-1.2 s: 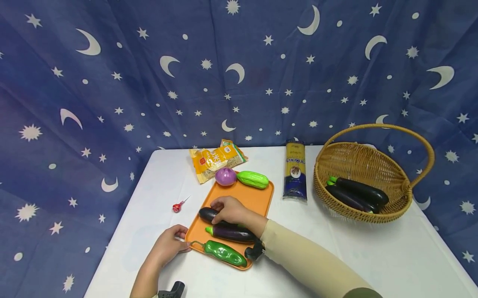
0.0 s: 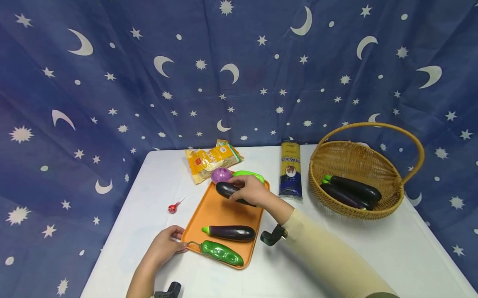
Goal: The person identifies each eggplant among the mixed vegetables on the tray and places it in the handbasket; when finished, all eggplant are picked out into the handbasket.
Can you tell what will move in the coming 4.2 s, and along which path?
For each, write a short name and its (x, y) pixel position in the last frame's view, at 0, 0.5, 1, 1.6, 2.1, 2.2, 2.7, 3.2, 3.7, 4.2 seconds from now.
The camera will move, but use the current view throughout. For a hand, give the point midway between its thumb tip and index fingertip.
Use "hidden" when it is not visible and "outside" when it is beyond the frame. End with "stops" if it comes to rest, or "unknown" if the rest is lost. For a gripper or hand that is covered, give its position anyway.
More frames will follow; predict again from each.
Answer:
dark purple eggplant: (236, 194) (268, 176) (302, 169) (342, 172) (354, 177) (355, 180) (352, 189) stops
right hand: (227, 191) (261, 173) (293, 164) (332, 164) (344, 170) (345, 173) (348, 171) (340, 163) (311, 161) (277, 168)

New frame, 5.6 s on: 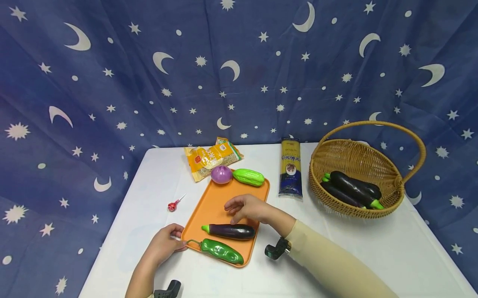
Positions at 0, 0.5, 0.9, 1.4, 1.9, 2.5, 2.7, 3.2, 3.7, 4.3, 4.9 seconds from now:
slender purple eggplant: (229, 231) (229, 231) (230, 233) (230, 234) (231, 223) (242, 201) (248, 193) (273, 176) (301, 171) (336, 173) (360, 176)
right hand: (227, 215) (225, 222) (223, 227) (223, 234) (226, 222) (236, 199) (242, 192) (268, 173) (297, 167) (331, 169) (355, 172)

